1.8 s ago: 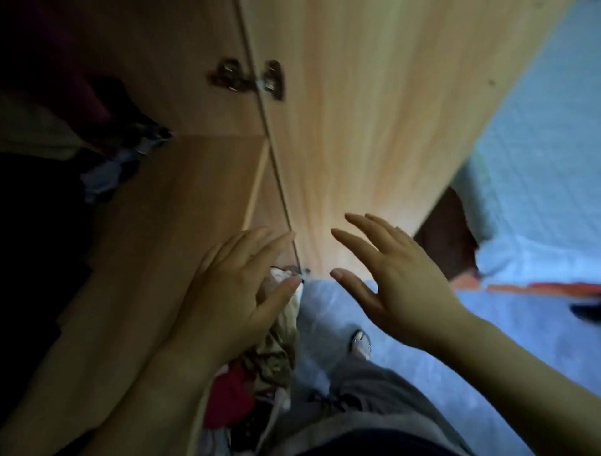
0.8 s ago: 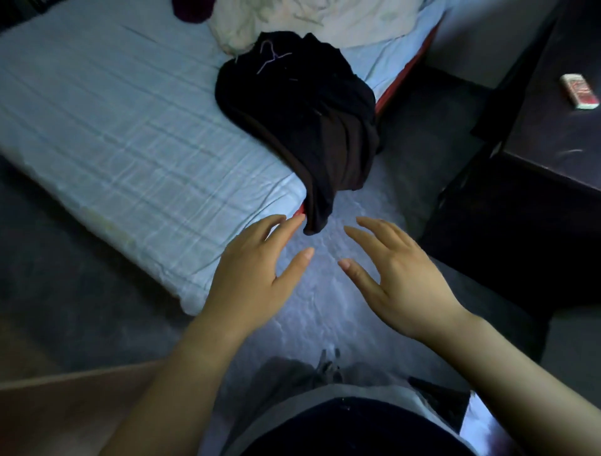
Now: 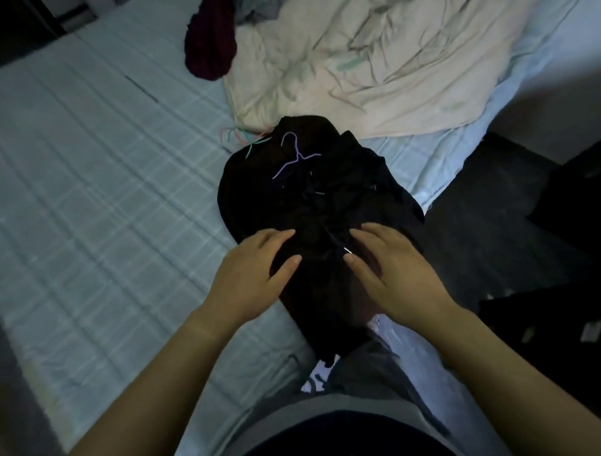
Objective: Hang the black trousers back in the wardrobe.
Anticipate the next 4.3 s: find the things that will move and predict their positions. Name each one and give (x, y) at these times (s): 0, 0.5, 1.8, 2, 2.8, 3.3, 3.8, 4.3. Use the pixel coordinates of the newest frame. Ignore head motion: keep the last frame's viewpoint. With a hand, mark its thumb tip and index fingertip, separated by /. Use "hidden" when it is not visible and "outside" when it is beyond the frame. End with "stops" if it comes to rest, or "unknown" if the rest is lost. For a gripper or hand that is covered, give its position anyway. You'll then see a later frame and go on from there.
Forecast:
black drawstring trousers on purple hanger: (324, 230) (324, 230) (326, 201) (333, 219) outside hidden hidden hidden
left hand: (298, 256)/(293, 228) (278, 185)/(270, 185) (265, 160)/(265, 170) (264, 191)/(264, 203) unknown
right hand: (347, 254)/(352, 229) (342, 149)/(341, 138) (317, 128)/(312, 122) (319, 138)/(312, 131) outside unknown

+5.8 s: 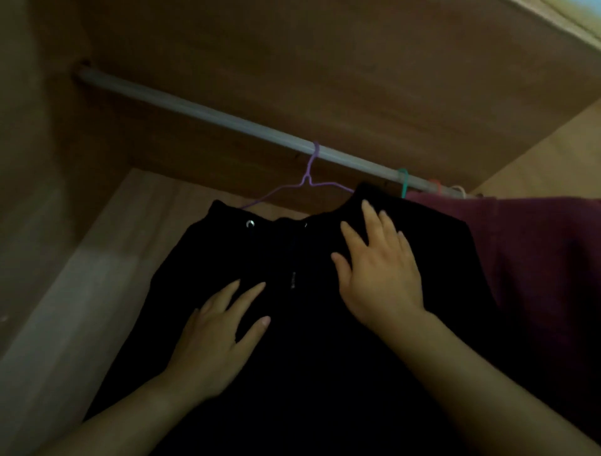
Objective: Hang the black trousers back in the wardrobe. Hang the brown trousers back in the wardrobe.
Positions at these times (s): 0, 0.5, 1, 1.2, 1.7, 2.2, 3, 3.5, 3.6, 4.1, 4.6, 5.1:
black drawstring trousers on purple hanger: (305, 338) (423, 201) stops
left hand: (266, 319)/(268, 277) outside unknown
right hand: (331, 249)/(338, 216) outside unknown

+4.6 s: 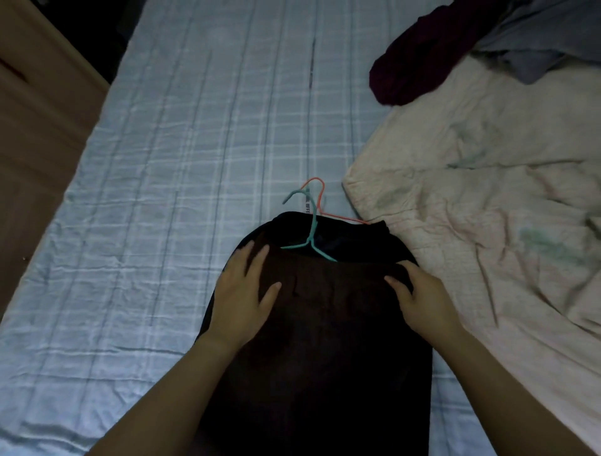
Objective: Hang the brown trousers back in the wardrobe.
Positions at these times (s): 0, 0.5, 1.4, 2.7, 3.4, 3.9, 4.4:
brown trousers on teal hanger: (319, 353) (305, 378) outside hidden hidden hidden hidden
left hand: (279, 280)/(265, 249) (265, 296)/(262, 291) unknown
right hand: (388, 276)/(384, 276) (396, 325)/(391, 317) unknown

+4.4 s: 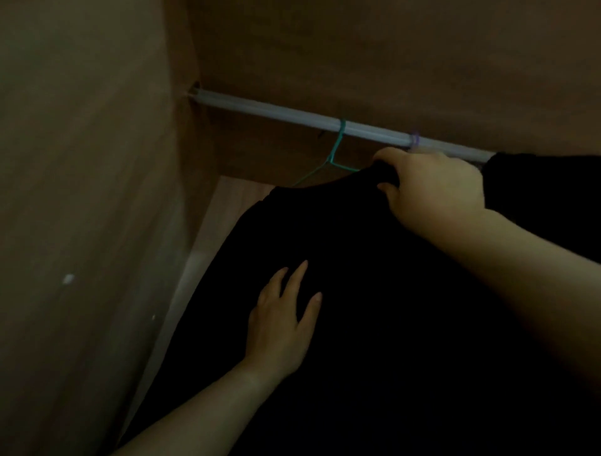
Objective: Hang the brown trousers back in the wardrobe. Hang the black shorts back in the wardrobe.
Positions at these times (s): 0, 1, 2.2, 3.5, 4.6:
brown trousers on teal hanger: (347, 320) (474, 180) stops
left hand: (319, 287)/(312, 259) outside unknown

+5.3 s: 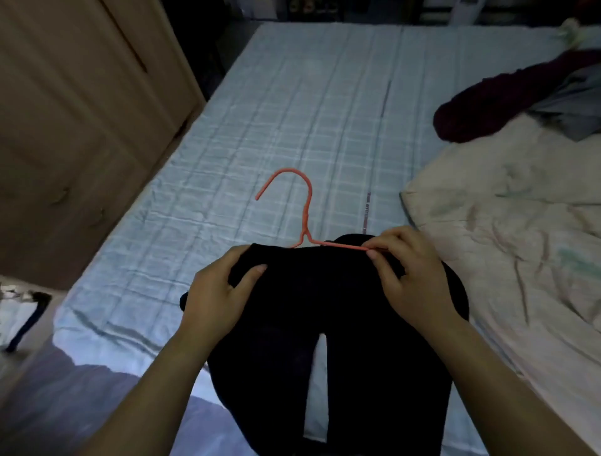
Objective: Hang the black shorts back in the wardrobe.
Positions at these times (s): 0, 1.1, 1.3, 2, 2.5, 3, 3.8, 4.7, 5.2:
black shorts on orange hanger: (329, 320) outside outside hidden hidden hidden hidden hidden hidden
left hand: (262, 266)/(264, 250) outside unknown
right hand: (373, 248)/(365, 244) outside outside unknown

